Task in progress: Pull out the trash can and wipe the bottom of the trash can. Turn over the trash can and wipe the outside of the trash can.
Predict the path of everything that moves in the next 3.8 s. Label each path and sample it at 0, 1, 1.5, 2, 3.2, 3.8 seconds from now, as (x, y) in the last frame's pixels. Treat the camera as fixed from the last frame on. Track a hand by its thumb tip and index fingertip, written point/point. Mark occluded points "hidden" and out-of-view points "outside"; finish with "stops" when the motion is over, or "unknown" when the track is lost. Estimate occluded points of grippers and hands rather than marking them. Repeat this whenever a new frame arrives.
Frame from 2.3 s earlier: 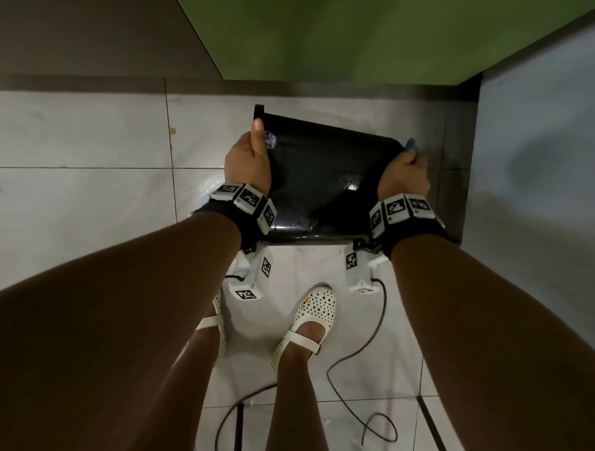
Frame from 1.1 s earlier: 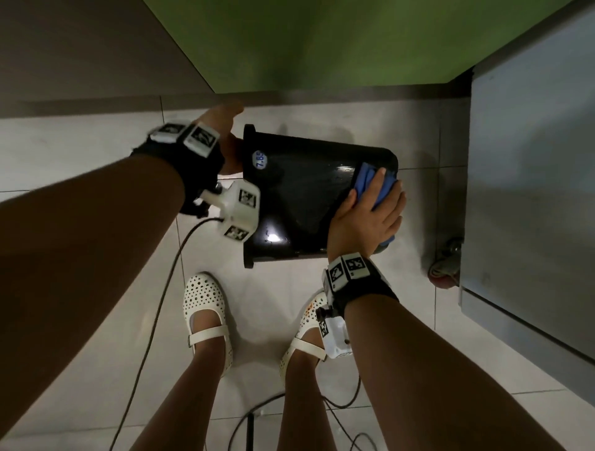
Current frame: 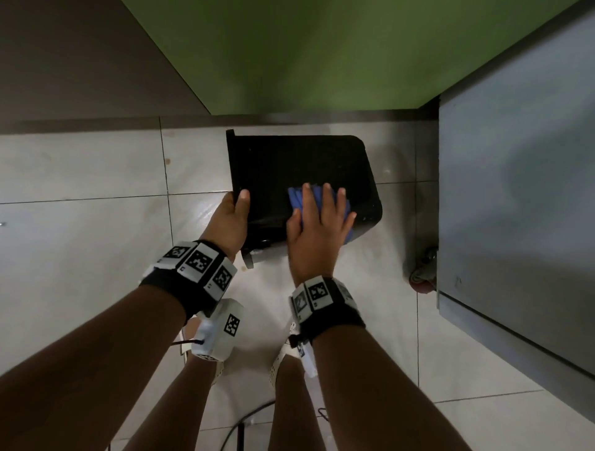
black plastic trash can: (299, 191) (297, 194) (293, 188) (306, 176) (303, 209) (305, 205)
blue cleaning cloth: (316, 206) (320, 163) (373, 162) hidden (369, 207) (268, 152)
left hand: (249, 182)/(254, 192) (240, 186)/(241, 201) (223, 174)/(230, 195) (214, 181)/(188, 184) (244, 197)/(271, 213) (246, 181)/(242, 164)
right hand: (297, 208)/(305, 188) (297, 158)/(306, 135) (370, 154)/(362, 163) (389, 169)/(365, 186) (355, 199)/(361, 183) (258, 164)/(266, 129)

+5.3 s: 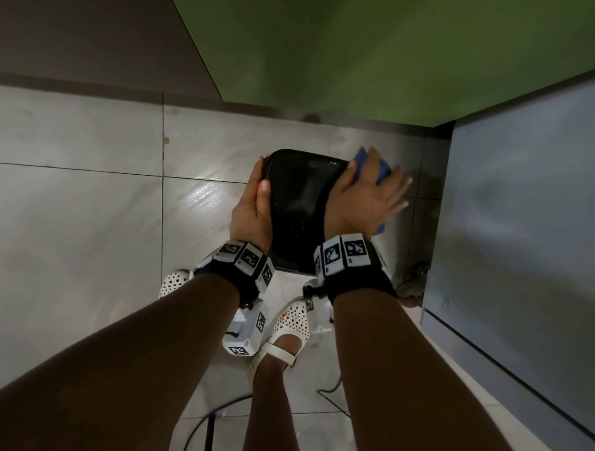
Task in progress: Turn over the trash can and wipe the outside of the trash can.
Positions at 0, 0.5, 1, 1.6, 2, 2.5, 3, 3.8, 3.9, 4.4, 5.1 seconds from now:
black plastic trash can: (318, 214) (307, 224) (305, 211) (312, 212) (313, 211) (306, 197) (316, 210) (317, 205) (317, 205) (315, 204) (316, 212)
blue cleaning cloth: (374, 177) (319, 158) (311, 157) (356, 191) (353, 185) (344, 149) (308, 157) (328, 165) (306, 159) (378, 181) (312, 160)
left hand: (264, 180)/(260, 157) (272, 172)/(267, 146) (266, 166)/(264, 144) (274, 166)/(276, 141) (272, 166)/(275, 141) (259, 186)/(234, 161) (270, 167)/(267, 148) (270, 164)/(271, 141) (269, 159)/(272, 143) (265, 168)/(258, 138) (278, 164)/(280, 145)
right hand: (349, 163)/(365, 152) (303, 151)/(310, 127) (291, 144)/(303, 129) (335, 160)/(352, 151) (332, 171)/(359, 154) (331, 134)/(354, 117) (283, 143)/(307, 118) (303, 144)/(331, 123) (271, 140)/(293, 115) (360, 162)/(368, 144) (284, 145)/(295, 120)

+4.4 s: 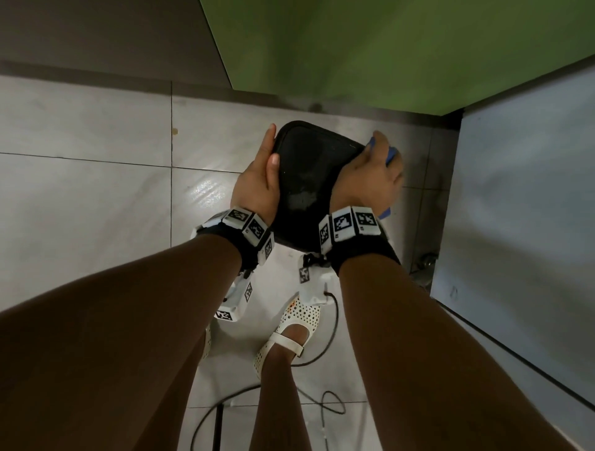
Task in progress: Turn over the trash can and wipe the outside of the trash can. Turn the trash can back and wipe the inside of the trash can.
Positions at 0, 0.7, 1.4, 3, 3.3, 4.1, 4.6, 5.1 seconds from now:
black plastic trash can: (324, 191) (324, 199) (323, 194) hidden (319, 216) (326, 199) (317, 200) (309, 200)
blue cleaning cloth: (386, 167) (320, 147) (368, 162) hidden (392, 203) (389, 257) (383, 262) (378, 267)
left hand: (273, 154)/(267, 125) (286, 150)/(288, 132) (274, 161)/(268, 139) unknown
right hand: (369, 148)/(376, 131) (293, 131)/(303, 106) (345, 140)/(365, 125) unknown

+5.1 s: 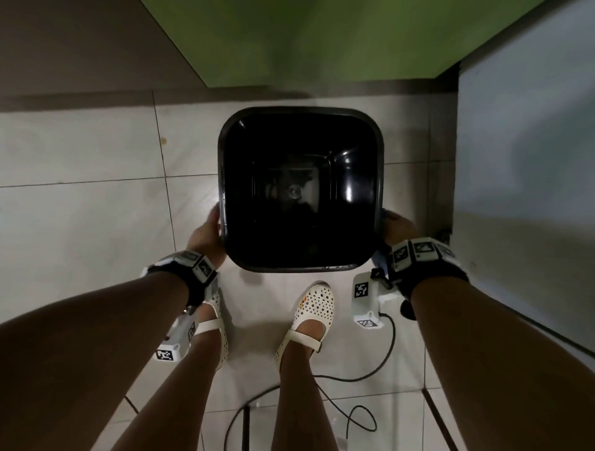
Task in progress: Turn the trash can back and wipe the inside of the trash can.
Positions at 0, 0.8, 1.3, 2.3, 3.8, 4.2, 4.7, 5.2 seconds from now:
black plastic trash can: (300, 189) (301, 198) (303, 195) (304, 193) (310, 196) (317, 194) (316, 195) (295, 202)
blue cleaning cloth: (382, 249) (287, 114) (341, 120) (360, 120) (333, 117) (382, 149) (391, 175) (340, 134)
left hand: (228, 232)/(221, 210) (241, 110)/(245, 126) (242, 112)/(246, 124) (235, 116)/(239, 127) (260, 137)/(259, 134) (259, 136)/(257, 135) (262, 140)/(258, 136) (243, 150)/(226, 128)
right hand: (381, 217)/(384, 212) (257, 122)/(258, 74) (335, 134)/(349, 101) (357, 130)/(369, 119) (325, 97)/(333, 122) (408, 118)/(404, 136) (433, 154)/(412, 167) (352, 101)/(357, 119)

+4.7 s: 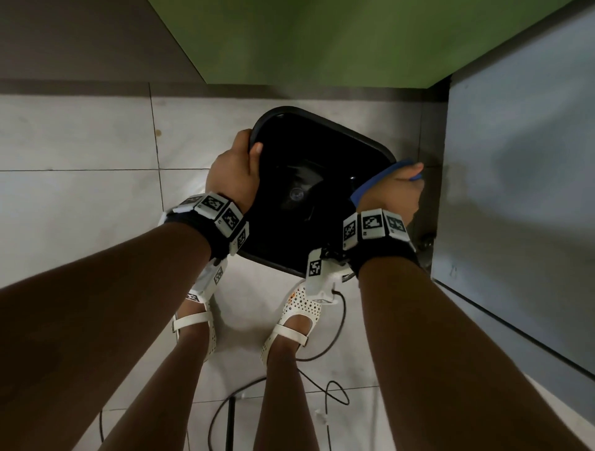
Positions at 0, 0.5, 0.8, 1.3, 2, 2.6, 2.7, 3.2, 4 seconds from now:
black plastic trash can: (309, 195) (288, 202) (283, 221) (283, 217) (292, 209) (300, 203) (298, 204) (283, 182) (297, 204)
blue cleaning cloth: (381, 179) (334, 137) (261, 128) (314, 150) (310, 135) (364, 163) (366, 178) (335, 130) (322, 132)
left hand: (259, 140)/(255, 135) (240, 148)/(224, 126) (248, 144)/(246, 137) (245, 140)/(247, 140) (241, 136)/(241, 133) (239, 139)/(238, 139) (239, 139)/(238, 139) (215, 139)/(204, 126) (242, 127)/(244, 126)
right hand: (421, 163)/(402, 173) (348, 107)/(352, 124) (255, 113)/(273, 131) (309, 130)/(320, 153) (276, 107)/(288, 127) (393, 135)/(383, 154) (398, 157)/(382, 172) (348, 100)/(348, 122) (313, 110)/(325, 137)

